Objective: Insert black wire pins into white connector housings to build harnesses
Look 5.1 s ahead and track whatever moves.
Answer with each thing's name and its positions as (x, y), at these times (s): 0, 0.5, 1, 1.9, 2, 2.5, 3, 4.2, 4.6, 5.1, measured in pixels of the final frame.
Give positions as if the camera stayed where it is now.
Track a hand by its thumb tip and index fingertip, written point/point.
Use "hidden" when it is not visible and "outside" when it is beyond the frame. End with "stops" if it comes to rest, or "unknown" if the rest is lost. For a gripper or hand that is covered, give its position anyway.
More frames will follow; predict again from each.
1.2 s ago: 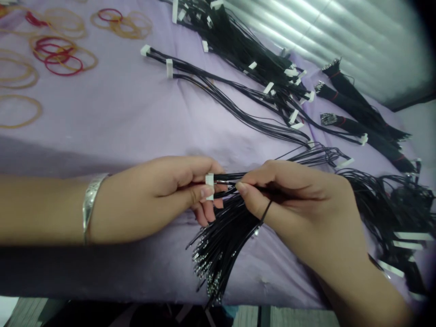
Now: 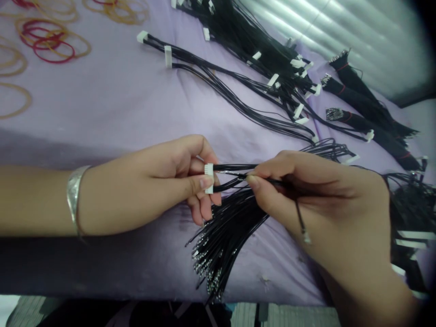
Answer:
white connector housing with black wires: (209, 178) (210, 179) (211, 181) (210, 180) (211, 180) (210, 182) (209, 188) (208, 191) (211, 190) (212, 189)
black wire with metal pin: (242, 176) (238, 181) (239, 182) (233, 177) (233, 177) (229, 179) (226, 184) (222, 186) (222, 187) (225, 185)
black wire with metal pin: (299, 213) (282, 219) (285, 219) (259, 204) (257, 205) (249, 204) (248, 200) (243, 203) (241, 208) (244, 205)
left hand: (220, 182)/(218, 181) (218, 182)/(219, 183) (220, 185)/(220, 187) (215, 184)/(220, 185) (215, 184)/(220, 185) (214, 185)/(218, 185) (218, 196)/(214, 191) (214, 195)/(213, 189) (217, 197)/(217, 190) (219, 195)/(216, 190)
right hand: (252, 181)/(252, 190) (248, 184)/(248, 195) (249, 186)/(250, 198) (244, 181)/(237, 188) (246, 180)/(238, 186) (240, 185)/(232, 187) (234, 187)/(228, 194) (229, 190)/(225, 198) (225, 196)/(221, 201) (228, 193)/(226, 203)

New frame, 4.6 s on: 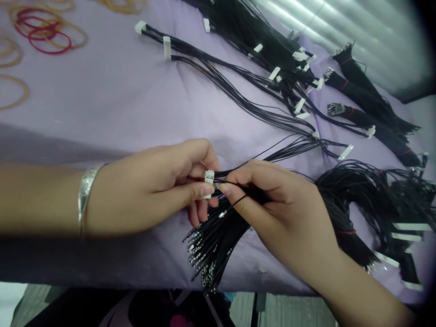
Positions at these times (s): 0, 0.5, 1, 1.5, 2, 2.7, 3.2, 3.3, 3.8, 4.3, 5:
black wire with metal pin: (221, 181) (223, 178) (222, 177) (225, 173) hidden hidden hidden hidden hidden hidden hidden
black wire with metal pin: (238, 201) (242, 198) (236, 199) (243, 191) (232, 188) (240, 183) (233, 178) (233, 178) (234, 176) (233, 180) (223, 180)
left hand: (215, 190)/(215, 183) (217, 188)/(214, 183) (216, 185)/(214, 180) (222, 183)/(218, 177) (219, 187)/(216, 179) (224, 181)/(218, 177) (222, 178)/(218, 179) (223, 180)/(219, 181) (223, 181)/(218, 179) (222, 185)/(219, 182) (224, 190)/(217, 182)
right hand: (223, 189)/(219, 194) (226, 186)/(224, 196) (222, 186)/(220, 194) (224, 184)/(222, 190) (224, 187)/(220, 189) (251, 189)/(249, 188) (251, 182)/(240, 186) (248, 182)/(244, 195) (250, 182)/(246, 189) (248, 183)/(244, 193) (233, 182)/(230, 182)

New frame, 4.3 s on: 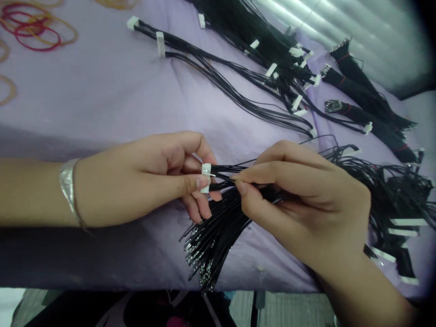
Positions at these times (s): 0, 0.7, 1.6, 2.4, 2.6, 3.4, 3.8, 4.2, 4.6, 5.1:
black wire with metal pin: (229, 179) (218, 179) hidden hidden hidden hidden hidden hidden hidden hidden
left hand: (217, 184)/(214, 181) (219, 190)/(213, 181) (218, 176)/(219, 179) (217, 180)/(225, 181) (217, 180)/(223, 181) (219, 179)/(223, 183) (221, 184)/(226, 183) (211, 99)/(188, 164) unknown
right hand: (243, 182)/(239, 192) (229, 180)/(226, 181) (256, 188)/(239, 192) (238, 182)/(250, 169) (237, 177)/(242, 175) (235, 178)/(245, 186) (228, 181)/(241, 197) (243, 179)/(250, 187) (247, 176)/(246, 189) (249, 186)/(260, 200)

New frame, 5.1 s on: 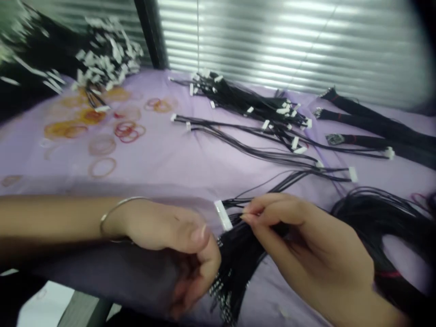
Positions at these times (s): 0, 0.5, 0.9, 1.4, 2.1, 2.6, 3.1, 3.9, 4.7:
white connector housing with black wires: (223, 215) (216, 197) (218, 191) (218, 209) (219, 231) (219, 234) (220, 230) (220, 188) (218, 223)
black wire with metal pin: hidden hidden (232, 241) (274, 205) (273, 219) (270, 222) (258, 220) hidden hidden
left hand: (225, 230)/(184, 301) (238, 188)/(208, 217) (230, 179)/(212, 214) (233, 203)/(211, 236) (250, 240)/(224, 264) (250, 246)/(226, 266) (240, 239)/(224, 263) (231, 175)/(213, 206) (230, 237)/(223, 256)
right hand: (255, 220)/(261, 231) (254, 236)/(241, 233) (241, 243)/(229, 249) (266, 203)/(263, 209) (256, 222)/(258, 239) (249, 225)/(256, 249) (242, 222)/(243, 237) (238, 256)/(228, 245) (244, 232)/(243, 239)

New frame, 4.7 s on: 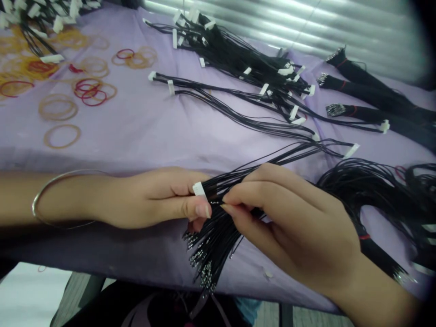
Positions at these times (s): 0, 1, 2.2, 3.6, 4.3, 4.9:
white connector housing with black wires: (201, 195) (203, 197) (203, 161) (208, 184) (210, 186) (210, 191)
black wire with metal pin: hidden hidden (205, 197) (226, 192) (223, 193) (217, 196)
left hand: (213, 208)/(205, 227) (214, 217)/(208, 223) (222, 167)/(189, 192) (214, 197)/(196, 214) (218, 198)/(204, 210) (221, 207)/(202, 211)
right hand: (229, 203)/(227, 210) (226, 201)/(217, 209) (212, 218)/(211, 224) (230, 195)/(232, 202) (230, 193)/(230, 203) (224, 196)/(223, 206)

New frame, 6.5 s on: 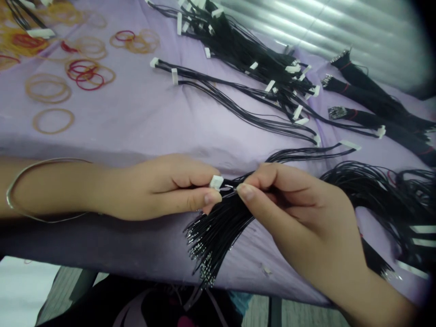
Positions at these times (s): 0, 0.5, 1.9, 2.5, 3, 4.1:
black wire with metal pin: (234, 189) (230, 188) (227, 187) (230, 185) (231, 185) (225, 191)
right hand: (238, 189)/(240, 203) (235, 192)/(237, 202) (236, 189)/(234, 192) (239, 188)/(235, 195) (235, 190)/(233, 204) (228, 194)/(228, 196)

